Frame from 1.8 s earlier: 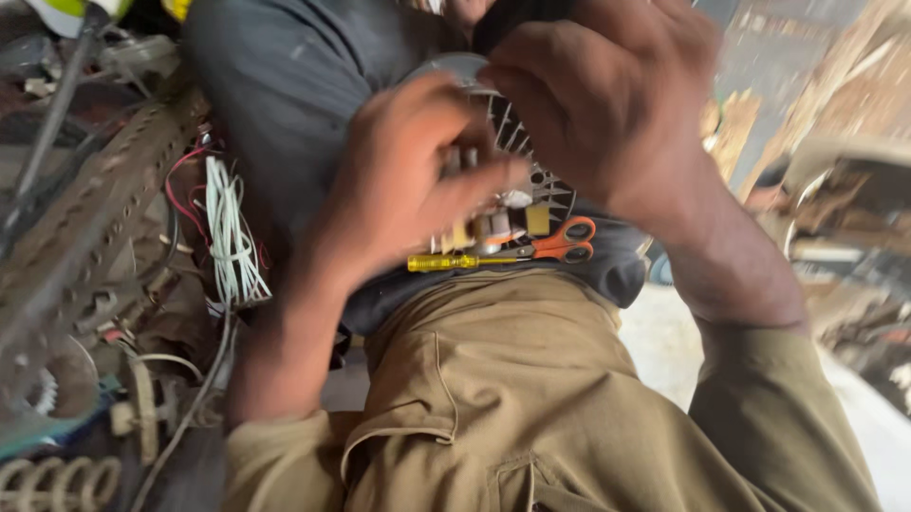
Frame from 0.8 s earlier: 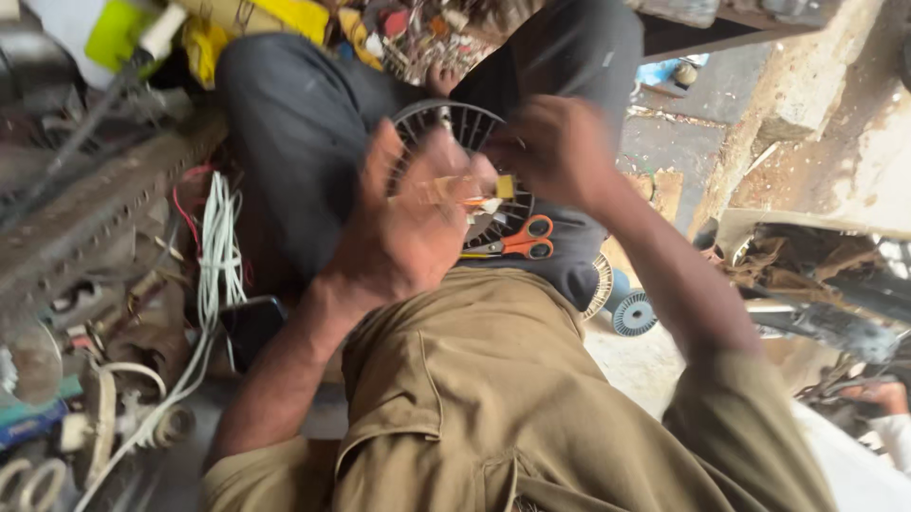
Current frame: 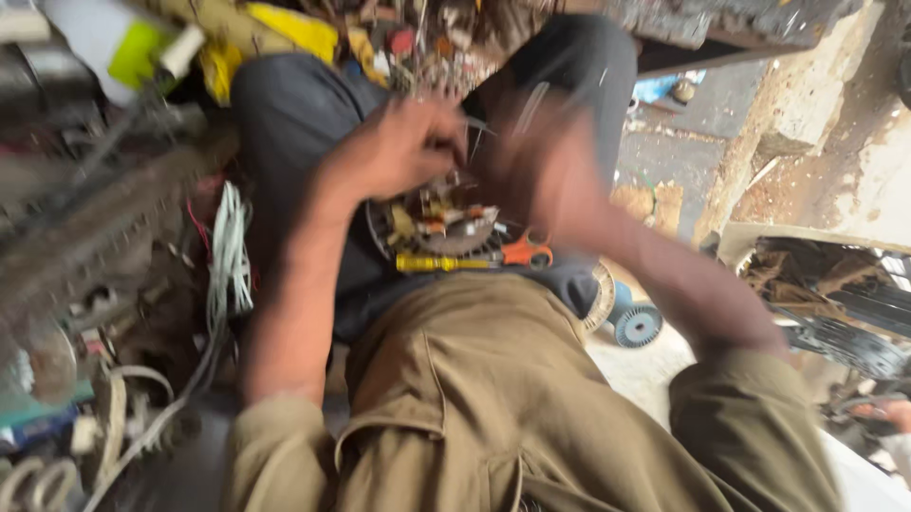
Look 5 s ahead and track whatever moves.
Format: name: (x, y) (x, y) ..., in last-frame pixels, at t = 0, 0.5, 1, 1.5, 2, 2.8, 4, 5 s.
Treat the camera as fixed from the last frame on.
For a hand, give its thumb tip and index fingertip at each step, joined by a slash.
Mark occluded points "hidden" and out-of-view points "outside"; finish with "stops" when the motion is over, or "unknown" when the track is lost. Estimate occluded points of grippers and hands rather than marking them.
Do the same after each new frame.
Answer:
fan motor stator with metal shaft: (447, 216) (453, 201) (459, 197) (465, 193) (467, 202) (460, 198) (468, 191) (473, 192)
left hand: (456, 168)/(462, 161) (478, 142)/(456, 119) (474, 132)/(451, 120) (472, 143)/(462, 144) (476, 204)/(478, 194) (469, 180)/(473, 169) (475, 195)/(468, 150) (480, 205)/(491, 199)
right hand: (493, 179)/(494, 177) (488, 139)/(491, 124) (485, 102)/(488, 91) (485, 117)/(493, 106) (486, 126)/(484, 117) (513, 219)/(521, 207) (550, 263)/(536, 250) (487, 116)/(490, 100)

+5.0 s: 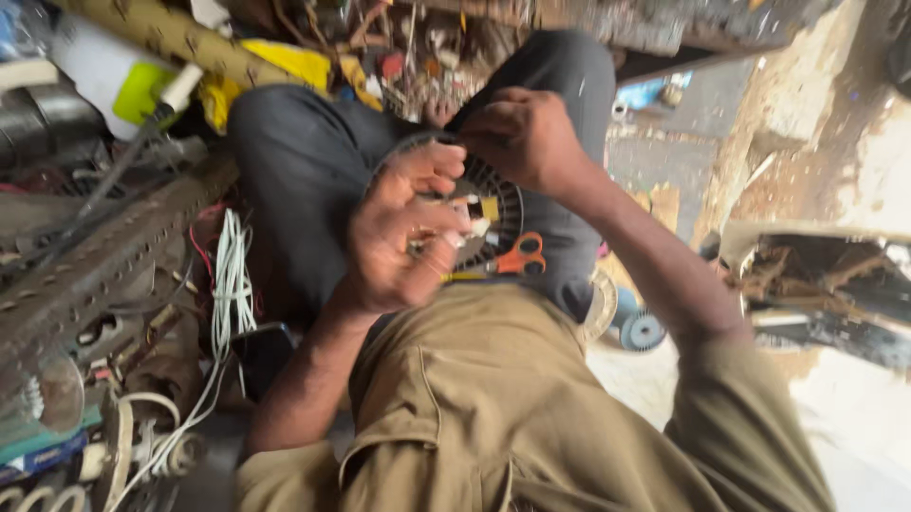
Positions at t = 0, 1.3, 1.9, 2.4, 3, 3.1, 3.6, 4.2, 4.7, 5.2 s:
left hand: (458, 233)/(470, 225) (448, 204)/(453, 195) (450, 193)/(448, 183) (449, 194)/(446, 184) (428, 163)/(431, 155) (446, 152)/(447, 145) (466, 248)/(463, 223) (458, 244)/(464, 223) (451, 225)/(439, 203) (441, 180)/(443, 172)
right hand: (467, 134)/(469, 117) (488, 239)/(472, 232) (507, 256)/(506, 252) (472, 217)/(486, 200) (485, 194)/(486, 181) (460, 209)/(463, 196) (523, 186)/(524, 173) (524, 224)/(517, 215) (528, 257)/(519, 250) (519, 263)/(510, 257)

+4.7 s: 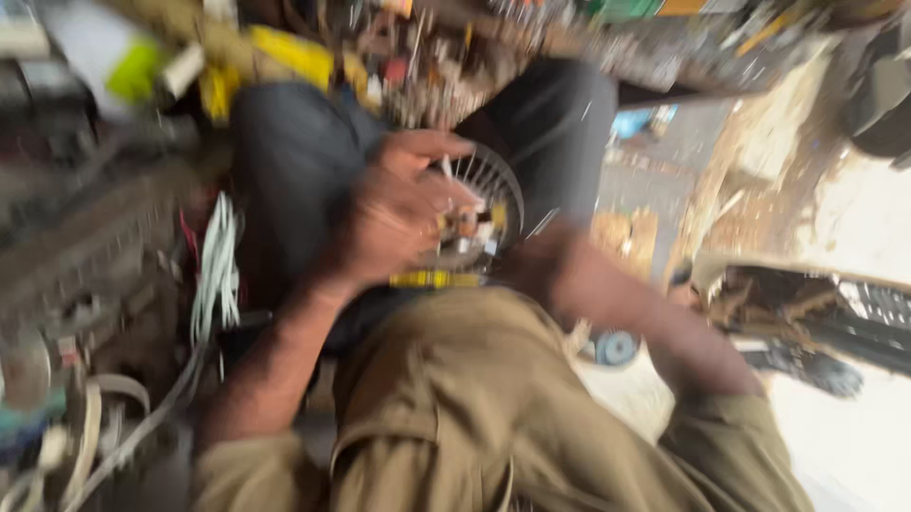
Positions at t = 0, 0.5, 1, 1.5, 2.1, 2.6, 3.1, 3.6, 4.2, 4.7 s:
fan motor stator with metal shaft: (451, 223) (450, 221) (440, 222) (445, 222) (431, 233) (447, 213) (428, 204) (431, 198) (440, 199) (450, 201)
left hand: (451, 226)/(442, 203) (439, 182)/(442, 174) (453, 208)/(457, 195) (470, 176)/(448, 153) (457, 190)/(442, 173) (433, 232)/(442, 218) (406, 207)/(412, 177) (430, 238)/(423, 220) (437, 215)/(435, 180) (460, 180)/(463, 170)
right hand: (518, 265)/(510, 257) (509, 270)/(501, 264) (487, 232)/(475, 225) (487, 161)/(482, 154) (466, 215)/(476, 196) (464, 179)/(460, 172) (481, 275)/(478, 264) (452, 159)/(456, 158) (499, 233)/(493, 222) (491, 222)/(486, 214)

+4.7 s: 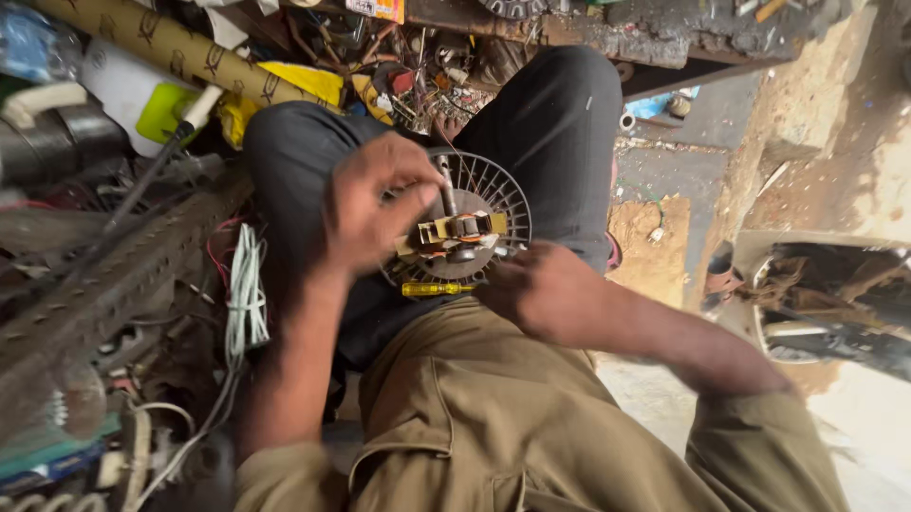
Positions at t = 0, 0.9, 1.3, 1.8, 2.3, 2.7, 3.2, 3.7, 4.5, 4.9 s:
thin copper winding wire: hidden hidden (516, 112) (547, 106) hidden hidden hidden hidden hidden hidden
left hand: (462, 210)/(466, 200) (486, 195)/(465, 182) (461, 244)/(461, 239) (471, 260)/(476, 230) (455, 237)/(456, 217) (468, 192)/(464, 172) (474, 173)/(462, 157) (495, 186)/(471, 170) (483, 223)/(480, 197) (469, 175)/(462, 167)
right hand: (506, 244)/(500, 236) (482, 139)/(490, 133) (501, 203)/(498, 195) (520, 200)/(523, 197) (524, 245)/(523, 237) (489, 222)/(517, 221) (496, 160)/(499, 153) (485, 137)/(498, 137) (530, 264)/(539, 251) (499, 168)/(498, 159)

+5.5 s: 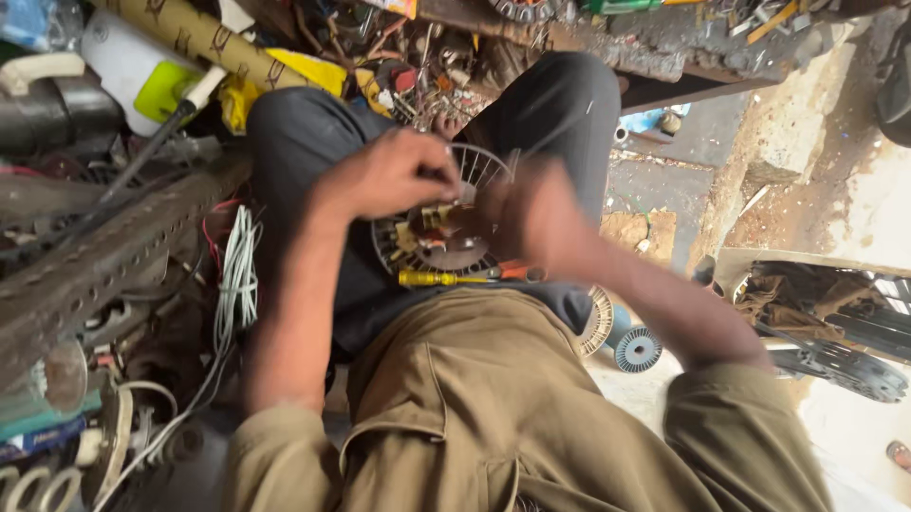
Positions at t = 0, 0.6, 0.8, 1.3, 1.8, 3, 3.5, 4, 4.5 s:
fan motor stator with metal shaft: (447, 226) (454, 224) (450, 225) (465, 229) (483, 210) (457, 230) stops
thin copper winding wire: hidden hidden hidden (475, 135) (483, 127) (521, 126) (510, 132) hidden hidden
left hand: (463, 195)/(460, 182) (449, 181)/(448, 168) (455, 244)/(461, 228) (445, 235)/(423, 179) (445, 206)/(440, 178) (438, 253)/(415, 198) (458, 244)/(458, 219) (469, 204)/(459, 191) (468, 237)/(478, 222)
right hand: (490, 228)/(494, 213) (497, 257)/(489, 251) (495, 201)/(499, 195) (504, 152)/(494, 166) (529, 192)/(495, 173) (495, 251)/(492, 203) (485, 243)/(483, 206) (477, 169)/(492, 162) (521, 236)/(518, 220)

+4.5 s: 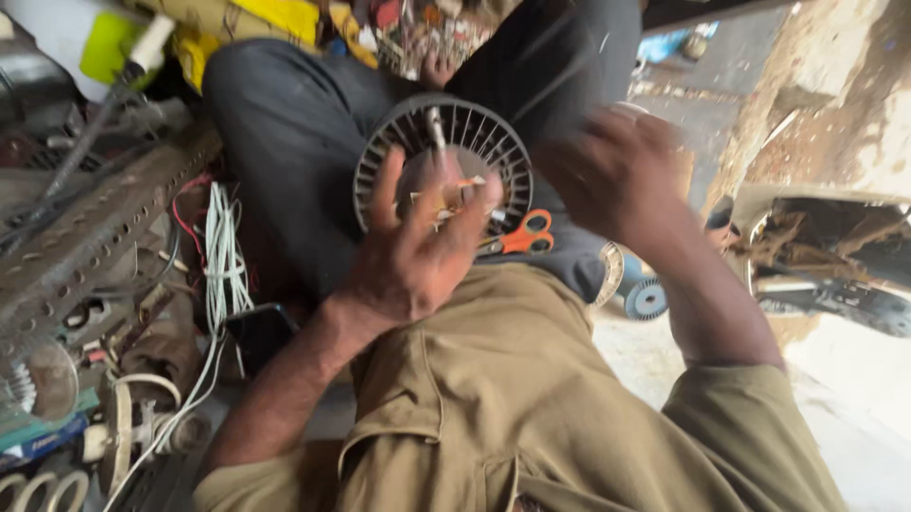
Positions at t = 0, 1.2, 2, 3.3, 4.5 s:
thin copper winding wire: hidden (501, 74) hidden (534, 21) hidden
left hand: (454, 214)/(464, 197) (462, 224)/(470, 215) (457, 161)/(449, 144) (460, 228)/(460, 211) (450, 207)/(458, 181)
right hand: (516, 203)/(512, 186) (485, 158)/(484, 145) (479, 210)/(481, 193) (502, 118)/(525, 109) (496, 161)/(503, 150)

